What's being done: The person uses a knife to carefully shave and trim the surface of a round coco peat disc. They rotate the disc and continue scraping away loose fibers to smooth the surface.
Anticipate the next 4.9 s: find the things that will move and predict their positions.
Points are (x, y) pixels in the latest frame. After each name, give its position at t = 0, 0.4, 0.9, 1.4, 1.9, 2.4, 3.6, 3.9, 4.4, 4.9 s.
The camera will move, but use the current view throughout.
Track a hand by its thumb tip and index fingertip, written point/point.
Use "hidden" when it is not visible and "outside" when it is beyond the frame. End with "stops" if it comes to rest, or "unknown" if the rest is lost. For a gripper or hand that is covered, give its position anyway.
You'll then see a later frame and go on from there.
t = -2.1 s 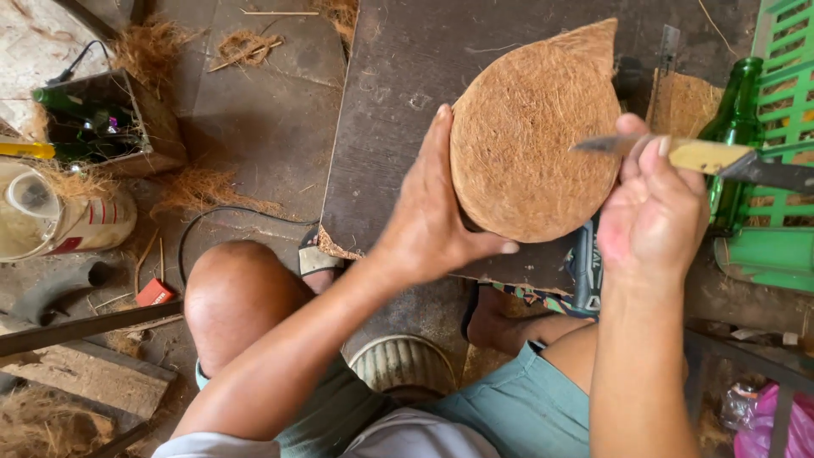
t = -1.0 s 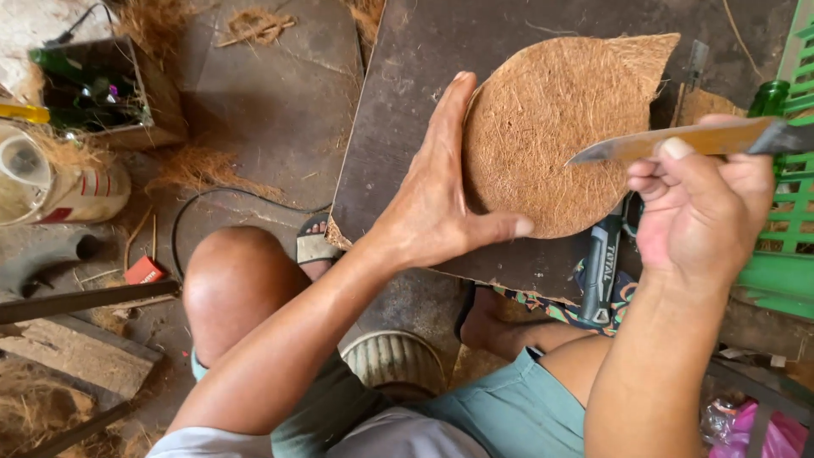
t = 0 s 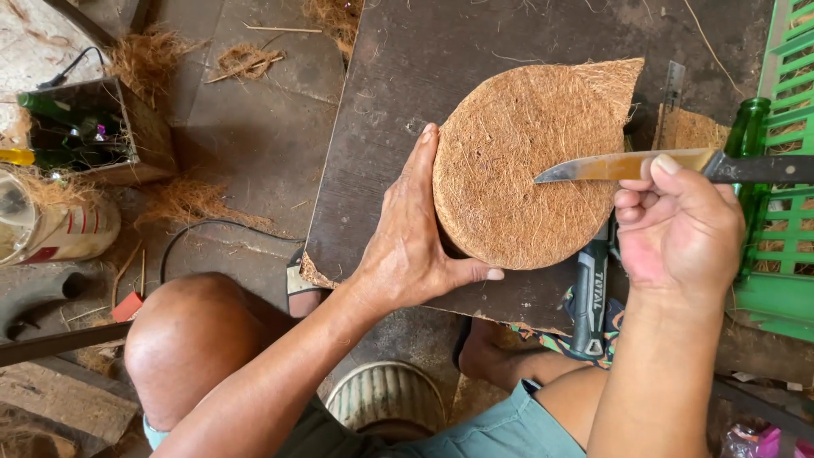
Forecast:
black-handled knife: (680, 165) (682, 168) (666, 174) (658, 132) (659, 138) (641, 120) (671, 156) (671, 156) (670, 156) (662, 151)
right hand: (659, 168)/(663, 174) (670, 171)/(653, 179) (633, 172)/(617, 187) (574, 148)/(563, 162) (599, 142)/(578, 164) (553, 141)/(533, 161) (596, 175)/(579, 187) (586, 179)/(568, 190) (590, 179)/(568, 193) (571, 183)/(552, 201)

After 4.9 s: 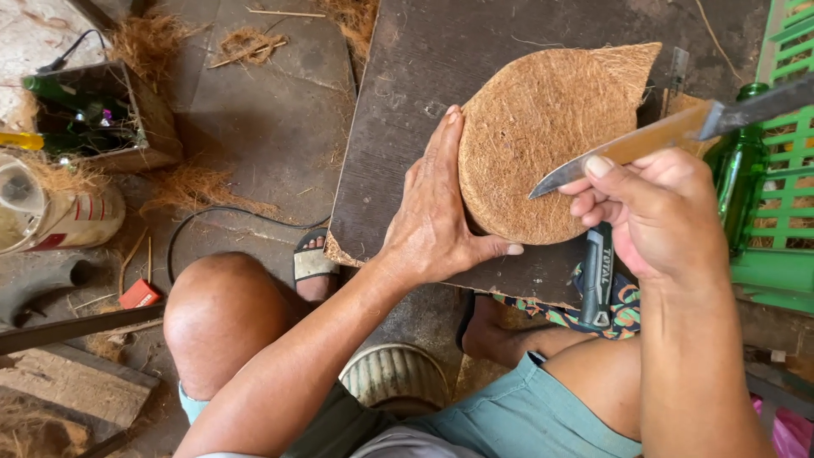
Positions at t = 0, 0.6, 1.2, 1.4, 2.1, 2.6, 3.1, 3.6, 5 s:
black-handled knife: (677, 131) (679, 126) (713, 127) (712, 126) (729, 115) (724, 115) (736, 110) (739, 107) (731, 107)
right hand: (589, 163)/(568, 181) (594, 164)/(573, 179) (626, 151)/(604, 167) (624, 153)/(599, 170) (657, 132)/(643, 141) (640, 135)/(617, 151) (673, 117)/(659, 135) (664, 125)/(648, 133) (659, 123)/(668, 137)

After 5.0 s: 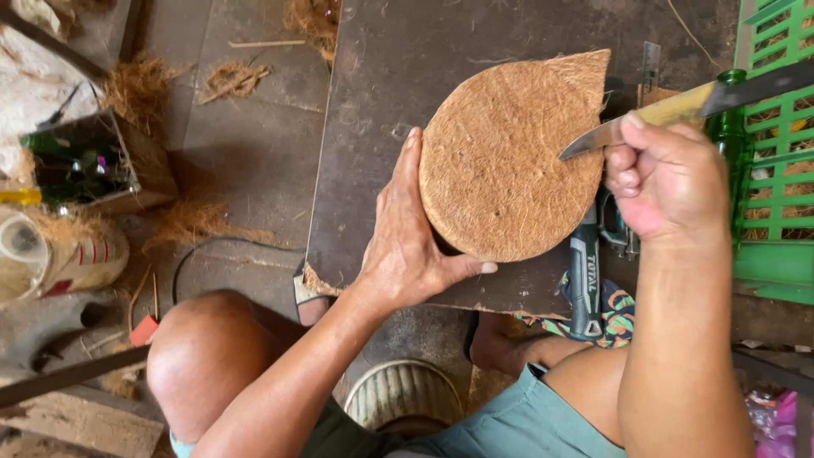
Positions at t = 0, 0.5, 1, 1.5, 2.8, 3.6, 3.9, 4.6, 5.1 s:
round brown coconut fiber pot: (513, 160) (509, 140) (506, 141) (504, 138) stops
black-handled knife: (693, 104) (736, 106) (709, 121) (712, 118) (673, 150) (664, 158) (664, 161) (647, 214) (645, 240)
left hand: (494, 269)/(411, 142) (461, 229)/(404, 97) (488, 244)/(400, 116) (490, 243)/(396, 110) (491, 240)/(398, 111) (492, 242)/(402, 113) (491, 241)/(401, 113) stops
right hand: (624, 127)/(634, 139) (661, 123)/(643, 134) (629, 131)/(618, 146) (648, 128)/(637, 147) (607, 155)/(602, 171) (592, 167)/(581, 186) (602, 160)/(596, 185) (566, 195)/(556, 228) (567, 203)/(556, 220)

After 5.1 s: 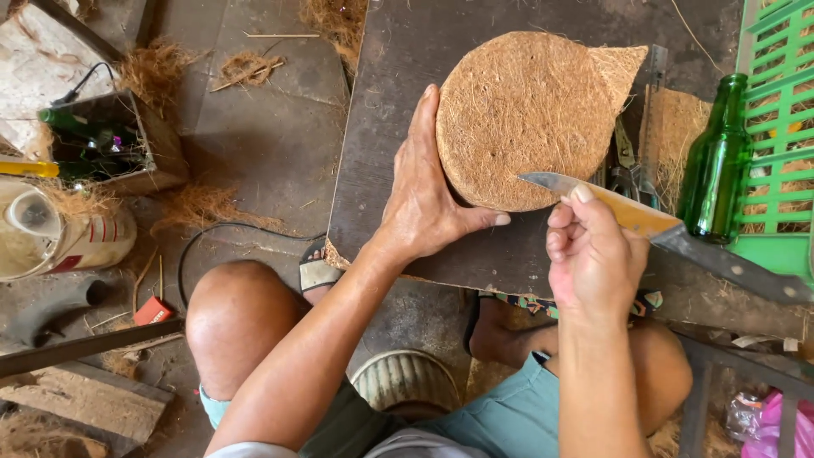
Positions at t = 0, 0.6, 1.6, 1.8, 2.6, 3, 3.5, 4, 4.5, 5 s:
round brown coconut fiber pot: (527, 121) (525, 122) (526, 121) (526, 121) (524, 122) (524, 121) (525, 112) (532, 104) (533, 98) (537, 98)
black-handled knife: (655, 226) (661, 222) (656, 228) (636, 230) (629, 237) (612, 236) (732, 165) (704, 152) (726, 147) (720, 163)
left hand: (510, 219)/(429, 94) (510, 221)/(428, 97) (512, 220)/(431, 96) (512, 217)/(431, 96) (513, 216)/(431, 99) (512, 218)/(431, 97) (497, 209)/(434, 69) (517, 210)/(428, 87) (514, 203)/(430, 82) (515, 202)/(432, 80)
right hand: (581, 190)/(570, 207) (574, 184)/(559, 199) (567, 196)/(557, 217) (564, 199)/(552, 211) (553, 197)/(537, 218) (559, 198)/(543, 204) (684, 159)/(683, 167) (638, 149)/(629, 159) (653, 140)/(633, 156) (643, 134)/(620, 144)

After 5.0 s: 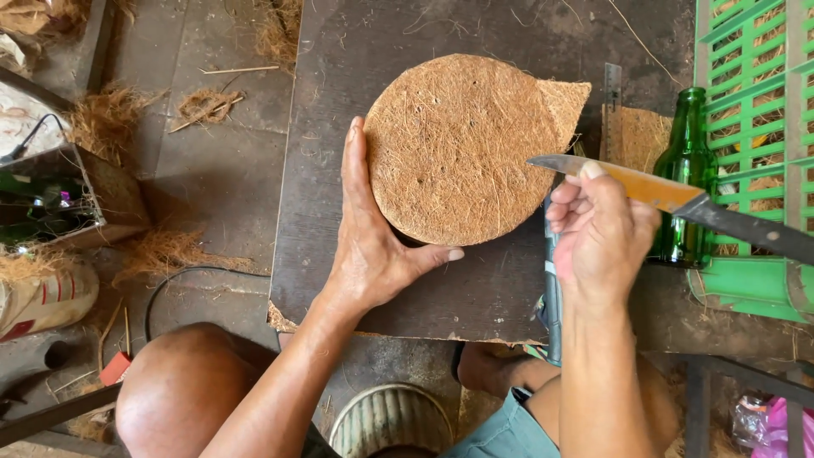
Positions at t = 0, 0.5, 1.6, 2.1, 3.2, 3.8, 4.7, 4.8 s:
round brown coconut fiber pot: (462, 149) (463, 147) (470, 170) (501, 225) (440, 270) (449, 254) stops
black-handled knife: (674, 198) (664, 201) (718, 198) (710, 196) (663, 170) (611, 196) stops
left hand: (460, 253)/(354, 132) (461, 251)/(353, 132) (474, 283)/(359, 180) (462, 340)/(433, 249) (364, 215)/(333, 144) (306, 224)/(378, 170) stops
right hand: (591, 169)/(569, 180) (590, 170)/(571, 177) (658, 162)/(631, 175) (654, 176)/(656, 172) (682, 183)/(651, 148) (612, 192)/(598, 195) (609, 187)/(593, 195) (606, 185)/(589, 202)

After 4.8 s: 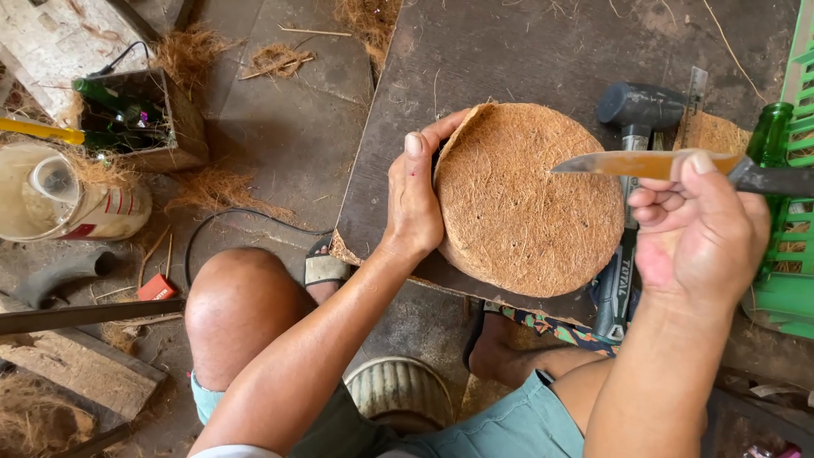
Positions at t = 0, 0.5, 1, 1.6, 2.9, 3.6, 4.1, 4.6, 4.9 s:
black-handled knife: (700, 167) (669, 149) (664, 84) (678, 91) (655, 92) (699, 103) (648, 121) (616, 133) (616, 133)
right hand: (693, 160)/(670, 177) (645, 144)/(625, 162) (580, 117)/(567, 130) (582, 118)/(570, 134) (556, 121)/(543, 143) (638, 116)/(624, 102) (744, 169)/(713, 159) (729, 182)/(725, 119) (644, 184)/(655, 182)

